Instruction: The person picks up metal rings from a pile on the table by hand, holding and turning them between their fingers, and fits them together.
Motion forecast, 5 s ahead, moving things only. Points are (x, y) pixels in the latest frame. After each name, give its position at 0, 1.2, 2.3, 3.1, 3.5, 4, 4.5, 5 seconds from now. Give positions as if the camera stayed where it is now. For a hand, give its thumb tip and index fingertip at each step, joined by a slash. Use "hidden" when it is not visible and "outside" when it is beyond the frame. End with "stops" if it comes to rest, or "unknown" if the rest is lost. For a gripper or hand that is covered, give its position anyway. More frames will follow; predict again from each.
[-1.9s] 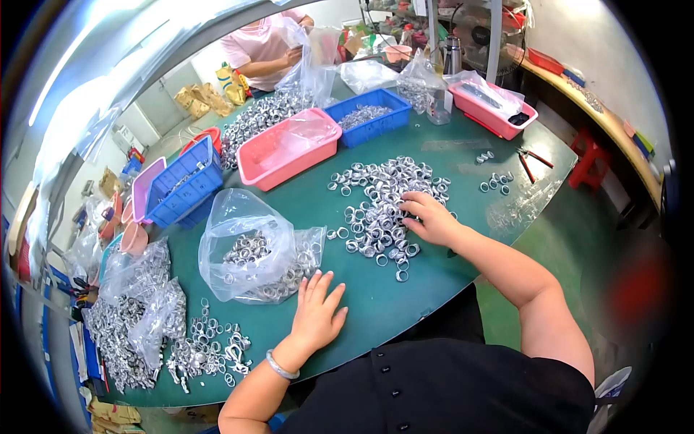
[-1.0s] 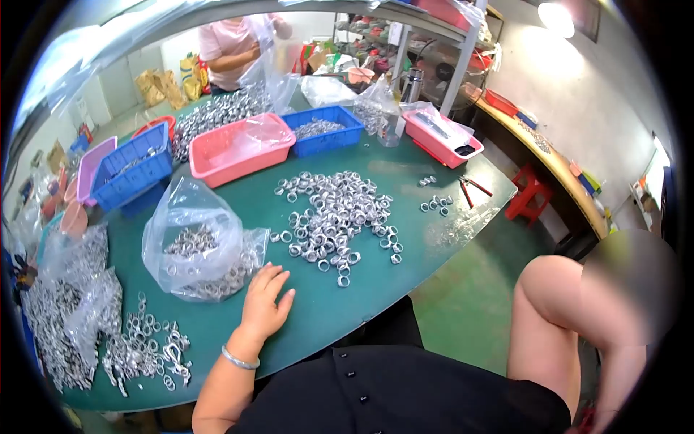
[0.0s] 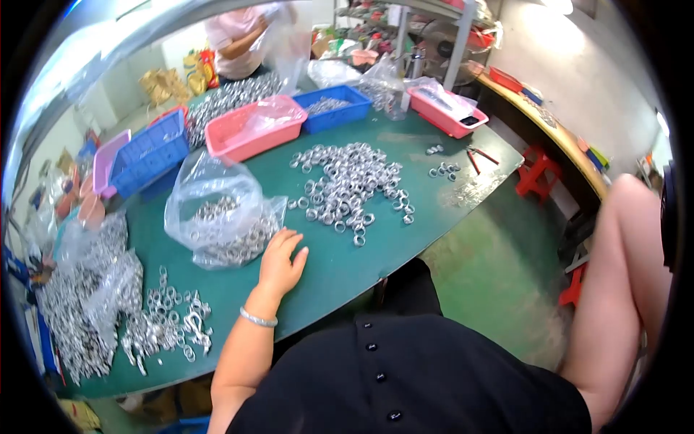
silver metal ring: (303, 202) (302, 203) (297, 203) (317, 184) (315, 194) (321, 195) stops
left hand: (303, 251)/(300, 237) (304, 241)/(300, 230) (306, 229)/(303, 220) (323, 185)/(326, 186) (317, 190)/(321, 192) (318, 194)/(324, 194) (321, 195)/(325, 193) (325, 195)/(322, 184)

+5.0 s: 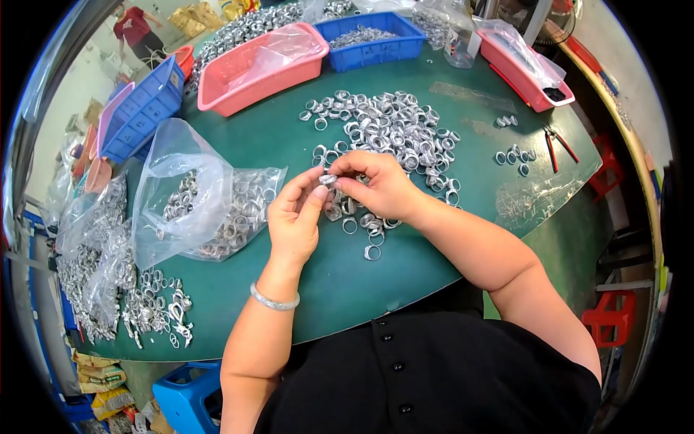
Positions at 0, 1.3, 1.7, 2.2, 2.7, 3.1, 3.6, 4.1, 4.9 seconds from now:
silver metal ring: (327, 179) (295, 202) (299, 204) (300, 203) (302, 200) (302, 199) (305, 199) (311, 200) hidden
silver metal ring: hidden hidden (339, 186) (327, 182) (328, 182) (325, 180) (328, 181) stops
left hand: (323, 190)/(321, 170) (290, 182)/(301, 176) (301, 184)/(309, 178) (315, 186)/(321, 182) (318, 188)/(318, 174) (320, 188)/(316, 170) (324, 191)/(322, 173) (330, 193)/(328, 175) (319, 186)/(324, 172)
right hand: (339, 185)/(333, 175) (349, 185)/(340, 179) (347, 189)/(343, 183) (342, 187)/(337, 180) (342, 189)/(327, 158) (337, 190)/(329, 177) (337, 185)/(331, 181) stops

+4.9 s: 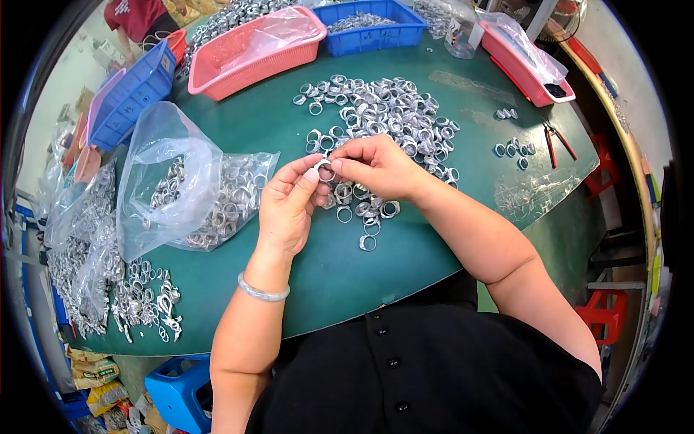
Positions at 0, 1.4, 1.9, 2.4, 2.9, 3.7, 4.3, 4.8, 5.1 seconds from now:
left hand: (313, 172)/(319, 157) (310, 171)/(318, 165) (316, 174)/(322, 168) (314, 174)/(321, 168) (312, 173)/(318, 160) (304, 169)/(310, 158) (310, 171)/(315, 165) (305, 171)/(315, 171) (304, 171)/(315, 172)
right hand: (335, 165)/(330, 170) (334, 167)/(328, 175) (336, 171)/(331, 179) (337, 165)/(331, 178) (336, 171)/(329, 170) (337, 178)/(332, 171) (337, 177)/(335, 169) (337, 183)/(325, 149) (335, 182)/(327, 160)

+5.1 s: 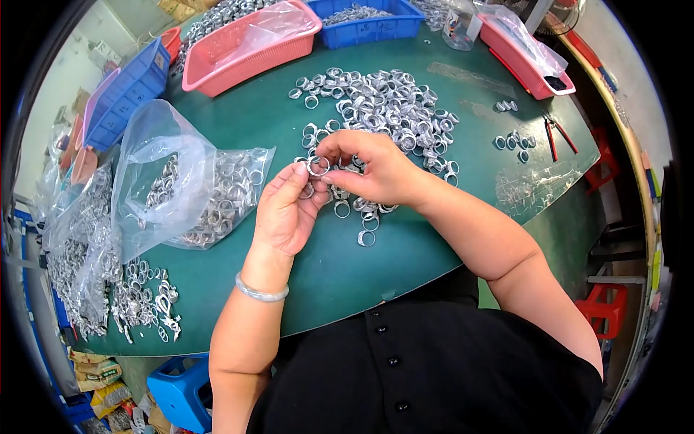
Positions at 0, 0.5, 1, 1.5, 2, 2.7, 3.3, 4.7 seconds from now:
silver metal ring: (306, 191) (288, 186) (301, 197) (306, 199) (306, 199) (302, 196) (303, 196) (307, 202)
silver metal ring: (318, 165) (293, 176) (304, 193) (308, 195) (308, 195) (306, 192) (305, 192) (310, 196)
silver metal ring: hidden (356, 184) (328, 163) (326, 167) (323, 168) (318, 166) (318, 167) (322, 173)
left hand: (299, 166)/(310, 167) (283, 165)/(286, 158) (306, 170)/(314, 163) (311, 169)/(318, 170) (307, 167)/(314, 169) (300, 163)/(317, 165) (300, 164)/(317, 165) (309, 170)/(326, 173)
right hand: (331, 176)/(323, 154) (351, 193)/(347, 185) (336, 161)/(336, 160) (336, 152)/(334, 163) (335, 164)/(332, 165) (336, 176)/(321, 139) (339, 175)/(322, 133) (341, 179)/(320, 138)

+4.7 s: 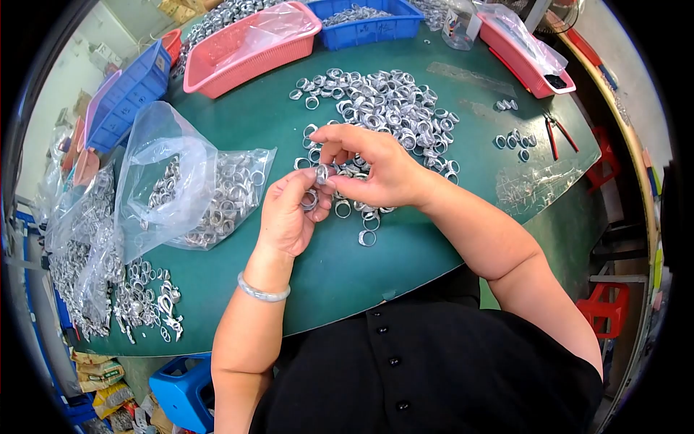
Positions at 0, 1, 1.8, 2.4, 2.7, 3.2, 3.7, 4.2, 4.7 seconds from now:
silver metal ring: (308, 202) (292, 193) (312, 204) (307, 202) (307, 201) (306, 200) (307, 200) (306, 201) hidden
silver metal ring: (310, 196) (296, 187) (303, 192) (309, 196) (310, 195) (308, 194) (309, 193) (309, 193) hidden
silver metal ring: (322, 174) (299, 165) (306, 180) (312, 191) (312, 190) (311, 189) (310, 188) (312, 188) hidden
silver metal ring: hidden (342, 189) (329, 167) (322, 165) (323, 165) (321, 162) (318, 163) (320, 164) (324, 165)
left hand: (309, 171)/(326, 174) (289, 160)/(303, 157) (317, 171)/(324, 171) (307, 167)/(321, 169) (307, 166)/(318, 168) (304, 166)/(314, 164) (303, 163)/(317, 167) (306, 166)/(320, 162) (311, 170)/(322, 161)
right hand: (341, 179)/(319, 139) (354, 188)/(349, 184) (335, 158)/(333, 160) (335, 155)/(330, 161) (334, 157)/(331, 162) (334, 164)/(331, 161) (334, 175)/(331, 163) (337, 174)/(324, 139) (335, 165)/(324, 138)

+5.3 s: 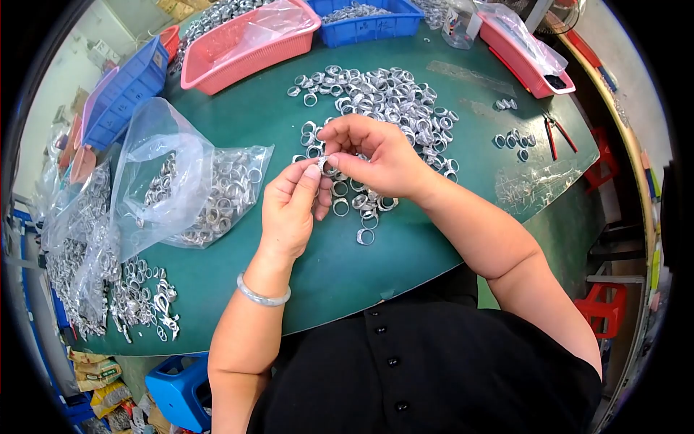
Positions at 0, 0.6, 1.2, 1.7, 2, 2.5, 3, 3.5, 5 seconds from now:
silver metal ring: (326, 165) (328, 169) (331, 179) (330, 180) (322, 177) (318, 172) (314, 181) hidden hidden
left hand: (313, 167)/(326, 161) (311, 166)/(327, 176) (317, 169)/(332, 183) (317, 174)/(330, 186) (310, 171)/(322, 185) (305, 170)/(327, 177) (297, 167)/(320, 159) (200, 175)/(216, 164) (326, 198)/(327, 185)
right hand: (334, 161)/(323, 140) (333, 158)/(325, 147) (334, 167)/(327, 155) (334, 164)/(327, 158) (333, 163)/(322, 157) (332, 166)/(321, 155) (375, 195)/(359, 174) outside (363, 207)/(354, 199)

